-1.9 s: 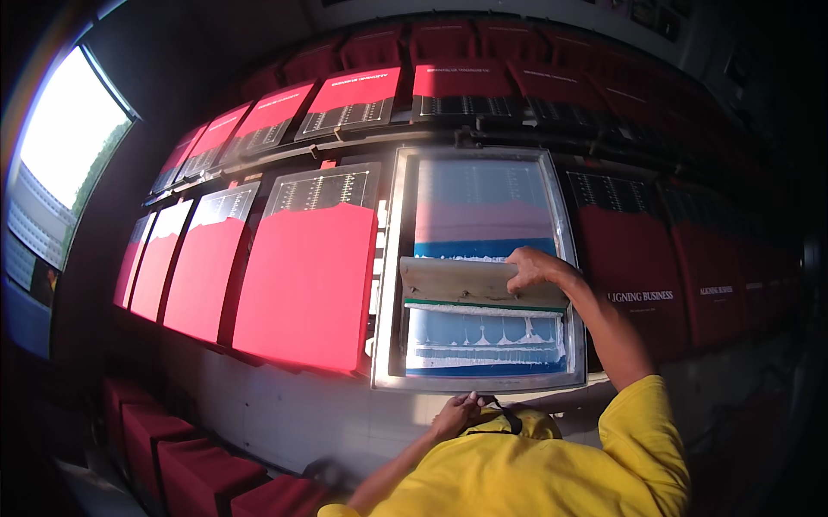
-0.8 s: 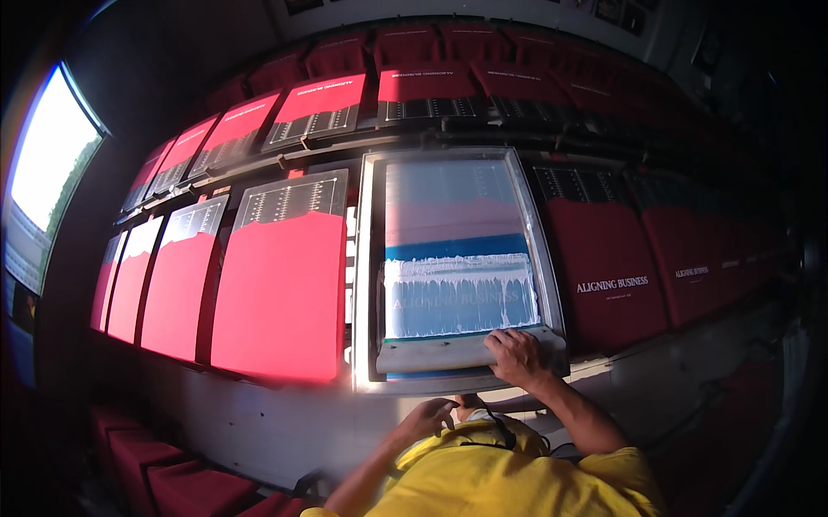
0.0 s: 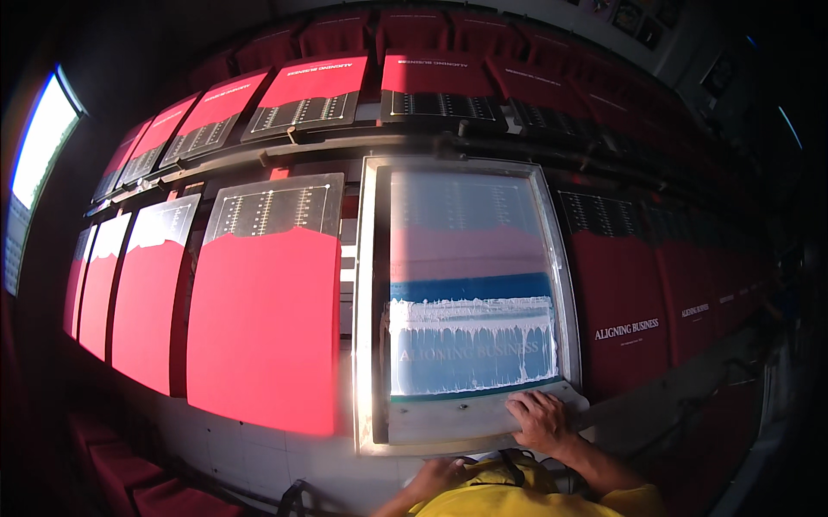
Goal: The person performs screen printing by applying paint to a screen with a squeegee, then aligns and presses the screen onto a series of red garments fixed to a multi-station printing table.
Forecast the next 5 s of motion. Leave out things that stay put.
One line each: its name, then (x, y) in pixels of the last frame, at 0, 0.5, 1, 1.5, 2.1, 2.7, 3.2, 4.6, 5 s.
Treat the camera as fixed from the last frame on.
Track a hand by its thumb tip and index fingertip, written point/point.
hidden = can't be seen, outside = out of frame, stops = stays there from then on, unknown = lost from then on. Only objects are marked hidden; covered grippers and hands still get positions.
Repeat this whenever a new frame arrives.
black platen covered with a red shirt: (153, 295) (153, 295) (153, 295) (153, 295) (153, 295) (153, 295) (158, 294) (168, 281) (161, 281)
left hand: (464, 462)/(468, 466) (461, 469)/(468, 453) (443, 469)/(446, 457) (313, 473)/(322, 463) (170, 437)/(179, 433) (108, 334)/(114, 325) (131, 262)/(139, 261) (161, 238)/(163, 245) (149, 238)/(153, 243)
right hand: (516, 428)/(511, 407) (495, 451)/(505, 418) (488, 446)/(501, 415) (355, 453)/(353, 435) (187, 366)/(189, 347) (185, 338)/(212, 333) (185, 340)/(203, 340) (188, 299)/(210, 314) (188, 300)/(209, 316)

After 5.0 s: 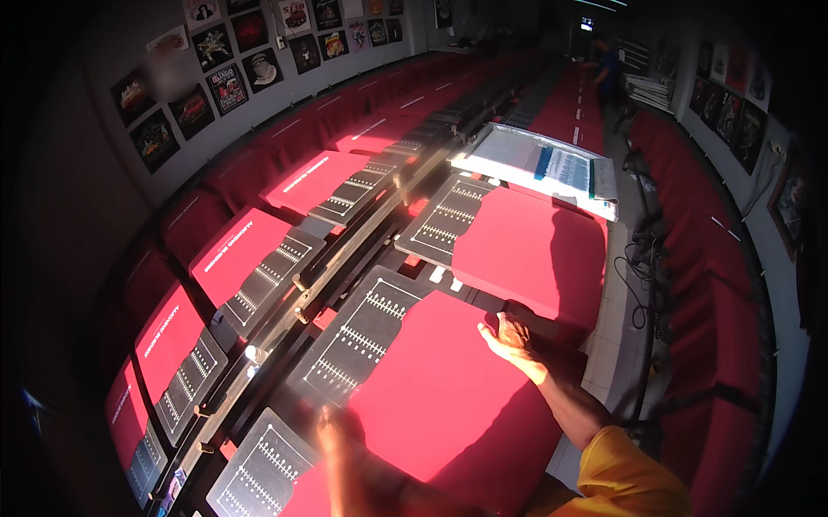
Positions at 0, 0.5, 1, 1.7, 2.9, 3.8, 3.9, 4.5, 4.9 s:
aluminum-framed printing screen: (541, 165) (541, 165) (541, 165) (541, 165) (547, 171) (534, 184) stops
black platen covered with a red shirt: (420, 388) (419, 383) (456, 372) stops
left hand: (326, 406)/(337, 405) (329, 417)/(333, 421) (343, 424)/(351, 427) (503, 423)/(494, 425) (581, 222)/(569, 227) (571, 237)/(567, 242) (576, 229)/(571, 232) (569, 247)/(563, 249) (571, 243)/(565, 246)
right hand: (483, 328)/(502, 319) (483, 334)/(499, 327) (513, 335)/(510, 316) (605, 289)/(599, 276) (596, 157)/(592, 154) (579, 170)/(576, 170) stops

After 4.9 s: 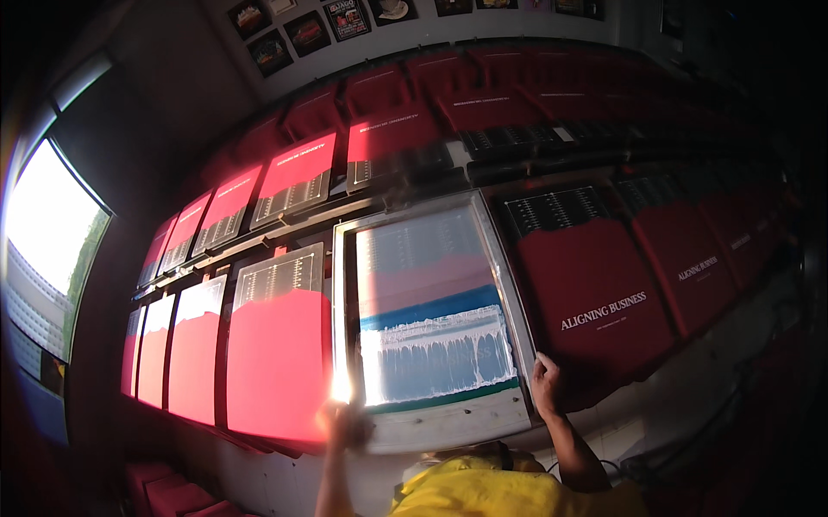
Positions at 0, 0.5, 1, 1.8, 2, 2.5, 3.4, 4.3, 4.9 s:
metal squeegee with green blade: (446, 419) (444, 419) (442, 410) (442, 428) (434, 409) (439, 421) (438, 415) (432, 349) (438, 391)
left hand: (337, 401)/(338, 396) (360, 427)/(370, 432) (438, 443)/(453, 453) (443, 456)/(448, 459) (437, 442)/(435, 446) (433, 452)/(440, 457) (375, 433)/(380, 416) (364, 364)/(367, 363) (370, 401)/(375, 392)
right hand: (539, 361)/(539, 357) (512, 391)/(512, 368) (482, 418)/(464, 402) (472, 432)/(468, 426) (465, 416)/(460, 409) (466, 425)/(459, 417) (514, 409)/(504, 396) (506, 340)/(495, 332) (509, 382)/(502, 374)

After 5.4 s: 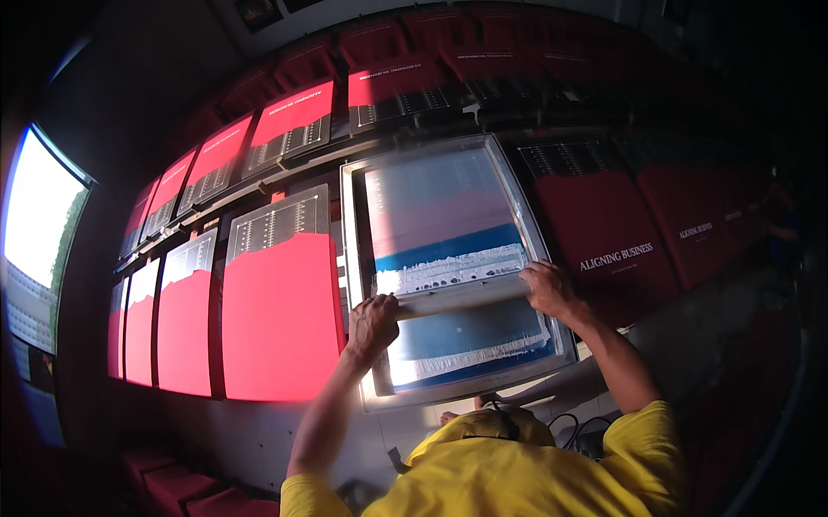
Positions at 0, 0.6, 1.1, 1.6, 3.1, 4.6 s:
metal squeegee with green blade: (459, 296) (471, 371) (472, 375) (472, 375) (472, 375) (280, 393)
aluminum-framed printing screen: (449, 261) (449, 261) (449, 260) (450, 256) (299, 289) (280, 298)
left hand: (386, 313)/(391, 310) (408, 405)/(414, 377) (370, 370)/(361, 357) (364, 358)/(370, 367) (230, 361)/(236, 364) (283, 416)/(302, 424)
right hand: (533, 285)/(526, 279) (527, 387)/(535, 351) (571, 312)/(569, 306) (571, 302)/(570, 297) (409, 336)/(410, 337) (300, 399)/(293, 388)

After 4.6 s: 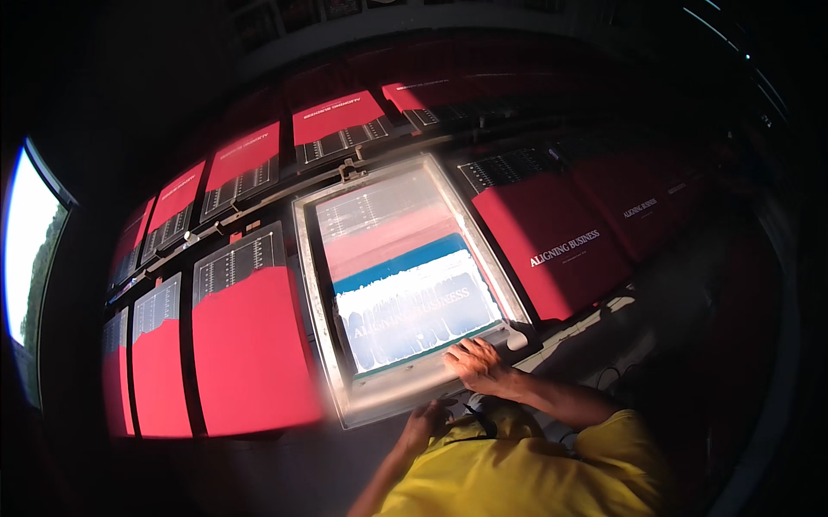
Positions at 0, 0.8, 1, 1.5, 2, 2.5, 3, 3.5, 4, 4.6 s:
metal squeegee with green blade: (433, 371) (411, 298) (410, 289) (433, 364) (421, 362) (433, 362) (415, 320) (424, 345) (421, 327) (436, 327)
left hand: (437, 399)/(453, 403) (439, 401)/(449, 410) (439, 401)/(447, 410) (441, 400)/(453, 407) (366, 391)/(371, 375) (365, 391)/(367, 375) (351, 349)/(352, 332) (356, 374)/(356, 355) (356, 353)/(357, 338) (372, 358)/(368, 344)
right hand: (461, 367)/(451, 358) (435, 294)/(432, 287) (437, 284)/(434, 278) (465, 363)/(457, 352) (481, 348)/(467, 334) (507, 345)/(499, 336) (484, 301)/(476, 294) (500, 331)/(487, 314) (491, 309)/(481, 300) (525, 299)/(522, 292)

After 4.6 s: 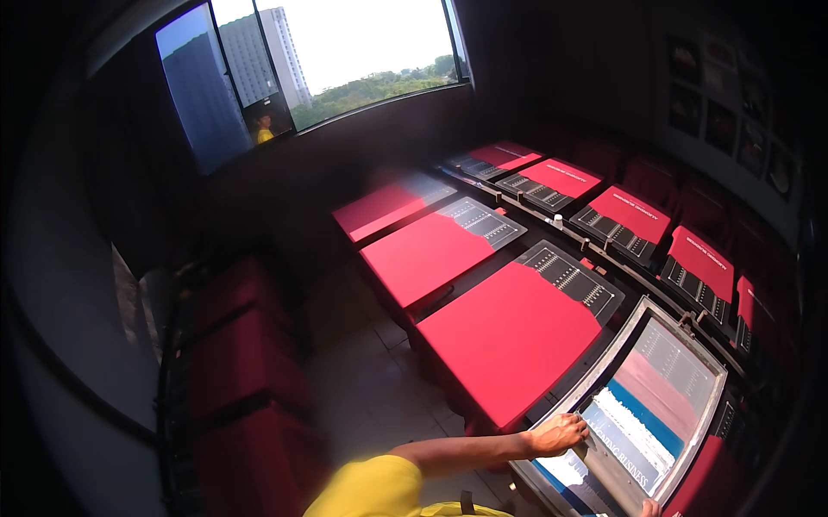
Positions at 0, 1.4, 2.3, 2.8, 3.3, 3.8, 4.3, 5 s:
metal squeegee with green blade: (612, 476) (453, 372) (453, 372) (453, 372) (453, 372) (453, 372) (458, 365) (509, 335)
aluminum-framed printing screen: (638, 416) (637, 418) (565, 353) (531, 323) (531, 321) (528, 317) (519, 311) (521, 308)
left hand: (568, 442)/(578, 434) (524, 419)/(522, 419) (450, 342)/(452, 346) (433, 309)/(432, 319) (431, 309)/(430, 318) (430, 307)/(432, 307) (423, 389)/(425, 403) (435, 386)/(426, 395)
right hand: outside outside (587, 489)/(588, 486) (559, 445)/(563, 445) (551, 443)/(555, 443) (537, 429)/(550, 431) (464, 399)/(474, 381) (520, 360)/(525, 348)

